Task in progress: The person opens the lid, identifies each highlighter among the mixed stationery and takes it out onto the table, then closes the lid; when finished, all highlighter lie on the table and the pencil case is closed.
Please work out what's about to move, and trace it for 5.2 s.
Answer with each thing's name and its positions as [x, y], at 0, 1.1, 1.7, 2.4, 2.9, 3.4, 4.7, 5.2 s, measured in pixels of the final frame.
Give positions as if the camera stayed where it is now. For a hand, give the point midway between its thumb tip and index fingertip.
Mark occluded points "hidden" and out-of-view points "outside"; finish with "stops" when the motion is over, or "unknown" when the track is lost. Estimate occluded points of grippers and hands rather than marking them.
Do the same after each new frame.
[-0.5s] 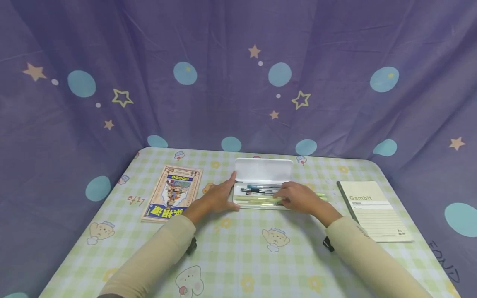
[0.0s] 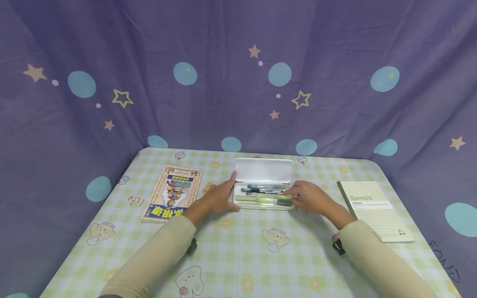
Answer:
yellow highlighter: [274, 196] [308, 195] [311, 198] [312, 200] [311, 201] [311, 200] hidden hidden
right hand: [282, 197] [314, 196] [321, 203] [321, 203] [321, 203] [320, 201] [284, 197] [275, 197]

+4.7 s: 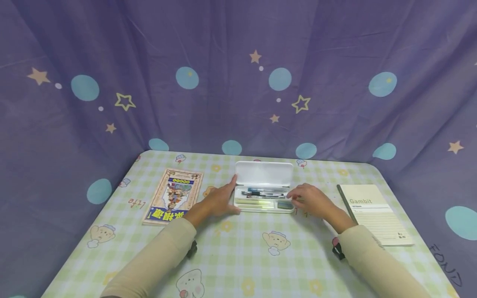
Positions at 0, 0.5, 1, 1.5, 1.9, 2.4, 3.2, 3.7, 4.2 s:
right hand: [284, 200] [275, 200] [267, 201] [265, 204] stops

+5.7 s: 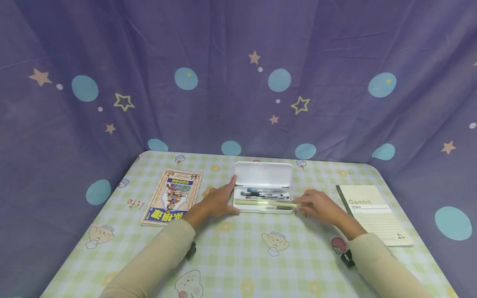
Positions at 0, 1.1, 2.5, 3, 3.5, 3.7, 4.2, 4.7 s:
yellow highlighter: [284, 204] [309, 203] [309, 209] [310, 208] [310, 208] [315, 209] stops
right hand: [290, 205] [315, 206] [317, 211] [320, 210] [318, 208] [316, 207] [303, 202] [292, 200]

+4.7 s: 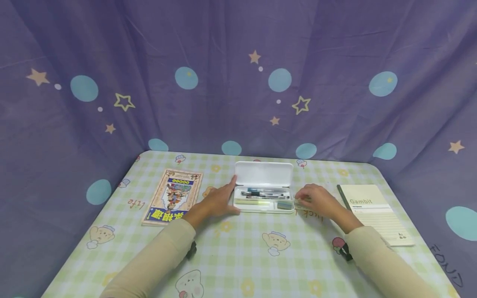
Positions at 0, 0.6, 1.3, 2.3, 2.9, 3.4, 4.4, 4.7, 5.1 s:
right hand: [292, 200] [277, 200] [265, 202] [260, 203] [260, 204] [260, 204] [261, 202] [263, 202] [266, 202]

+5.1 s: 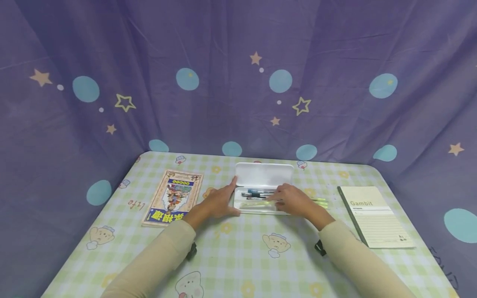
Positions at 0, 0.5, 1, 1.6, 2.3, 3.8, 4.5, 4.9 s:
yellow highlighter: [259, 204] [266, 203] [276, 201] [292, 203] [310, 209] [313, 213] stops
right hand: [266, 203] [275, 203] [284, 202] [300, 205] [317, 212] [324, 215] [323, 213] [319, 207]

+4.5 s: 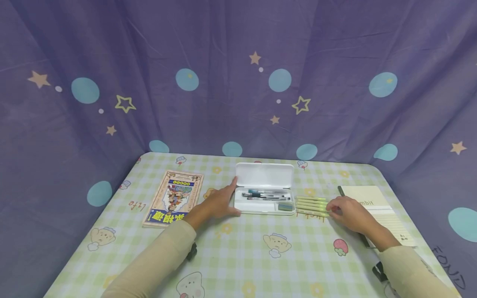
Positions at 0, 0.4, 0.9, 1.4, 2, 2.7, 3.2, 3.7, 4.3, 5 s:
white pencil case with hinged lid: [265, 189] [265, 189] [265, 189] [265, 189] [265, 189] [265, 189] [265, 190] [265, 190] [265, 193] [264, 201]
right hand: [324, 212] [319, 207] [306, 198] [295, 188] [291, 175] [287, 167] [287, 167] [288, 168] [289, 176] [287, 194]

